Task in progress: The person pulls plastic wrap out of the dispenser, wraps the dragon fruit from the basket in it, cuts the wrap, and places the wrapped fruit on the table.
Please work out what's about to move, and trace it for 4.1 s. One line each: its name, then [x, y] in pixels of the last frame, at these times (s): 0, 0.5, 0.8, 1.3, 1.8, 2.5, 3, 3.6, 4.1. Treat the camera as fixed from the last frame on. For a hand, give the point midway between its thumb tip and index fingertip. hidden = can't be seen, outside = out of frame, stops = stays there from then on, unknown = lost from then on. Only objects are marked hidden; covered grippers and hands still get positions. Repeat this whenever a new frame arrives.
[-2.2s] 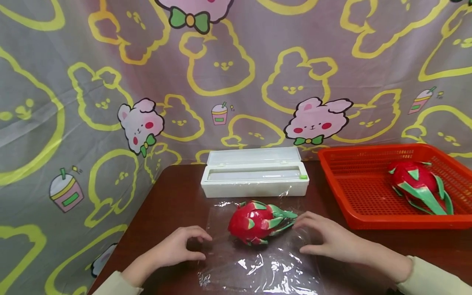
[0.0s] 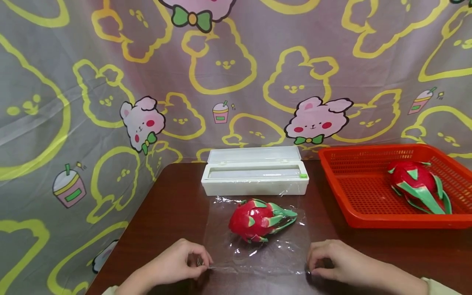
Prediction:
clear plastic wrap sheet: [257, 240] [257, 230] [256, 223] [256, 217] stops
left hand: [206, 271] [209, 250] [219, 230] [237, 206] [246, 205] [246, 208] [245, 225] [247, 220] [244, 218]
right hand: [311, 276] [307, 243] [295, 222] [272, 202] [262, 201] [261, 204] [263, 215] [260, 215] [260, 210]

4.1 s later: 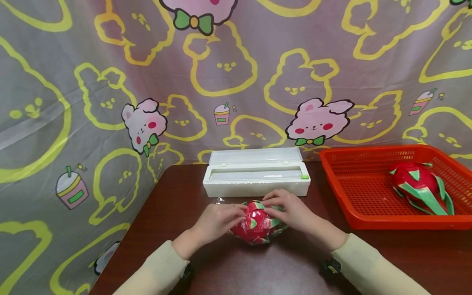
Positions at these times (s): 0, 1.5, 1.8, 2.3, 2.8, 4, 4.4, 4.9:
red dragon fruit with green leaves: [257, 221] [258, 213] [258, 210] [256, 209] [254, 207] [255, 204] stops
clear plastic wrap sheet: [257, 219] [258, 212] [257, 210] [255, 208] [253, 206] [254, 203] stops
left hand: [246, 219] [247, 212] [245, 208] [244, 204] [239, 196] [248, 200] [249, 198] [250, 197]
right hand: [261, 211] [261, 199] [266, 192] [257, 204] [256, 206] [257, 200] [257, 198] [259, 196]

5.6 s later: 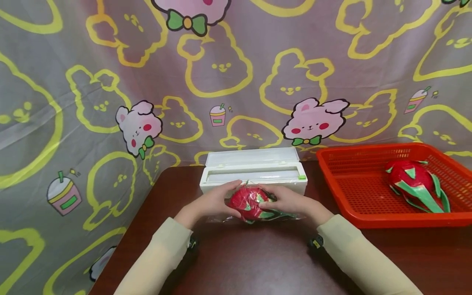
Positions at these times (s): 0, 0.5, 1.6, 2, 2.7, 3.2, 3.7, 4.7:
left hand: [243, 198] [224, 214] [232, 198] [235, 199] [237, 204] [241, 196] [253, 205] [252, 205]
right hand: [255, 197] [255, 198] [256, 198] [255, 198] [254, 199] [255, 198] [258, 197] [298, 214]

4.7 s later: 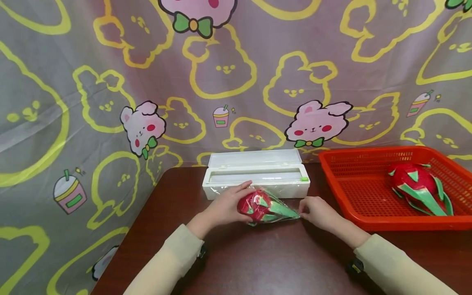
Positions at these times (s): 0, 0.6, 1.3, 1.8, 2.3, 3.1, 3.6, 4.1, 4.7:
left hand: [255, 206] [255, 206] [256, 206] [256, 206] [254, 212] [252, 215] [258, 188] [273, 176] [290, 181]
right hand: [300, 215] [287, 213] [284, 215] [285, 213] [297, 185] [297, 180] [299, 182] stops

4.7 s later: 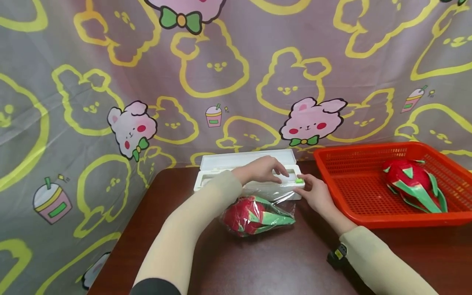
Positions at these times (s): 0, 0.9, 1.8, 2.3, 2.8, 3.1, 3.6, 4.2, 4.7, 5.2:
green slide cutter of the wrap dispenser: [299, 181] [299, 181] [301, 181] [298, 181] [296, 181] [294, 182] [284, 183] [285, 183] [277, 182] [252, 183]
left hand: [285, 181] [298, 182] [298, 183] [295, 183] [292, 183] [289, 183] [281, 183] [284, 184] [276, 185] [251, 186]

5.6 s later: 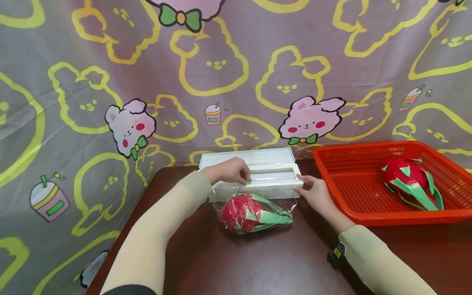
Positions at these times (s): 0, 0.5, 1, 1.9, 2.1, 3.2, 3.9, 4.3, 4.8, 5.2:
green slide cutter of the wrap dispenser: [249, 182] [232, 182] [222, 183] [217, 183] [207, 184] [199, 182] stops
left hand: [246, 185] [231, 185] [221, 186] [219, 186] [209, 186] [199, 186] [209, 189] [207, 191] [214, 199] [223, 207]
right hand: [296, 182] [297, 182] [297, 182] [296, 181] [297, 181] [297, 182] [292, 184] [293, 186] [288, 192] [276, 208]

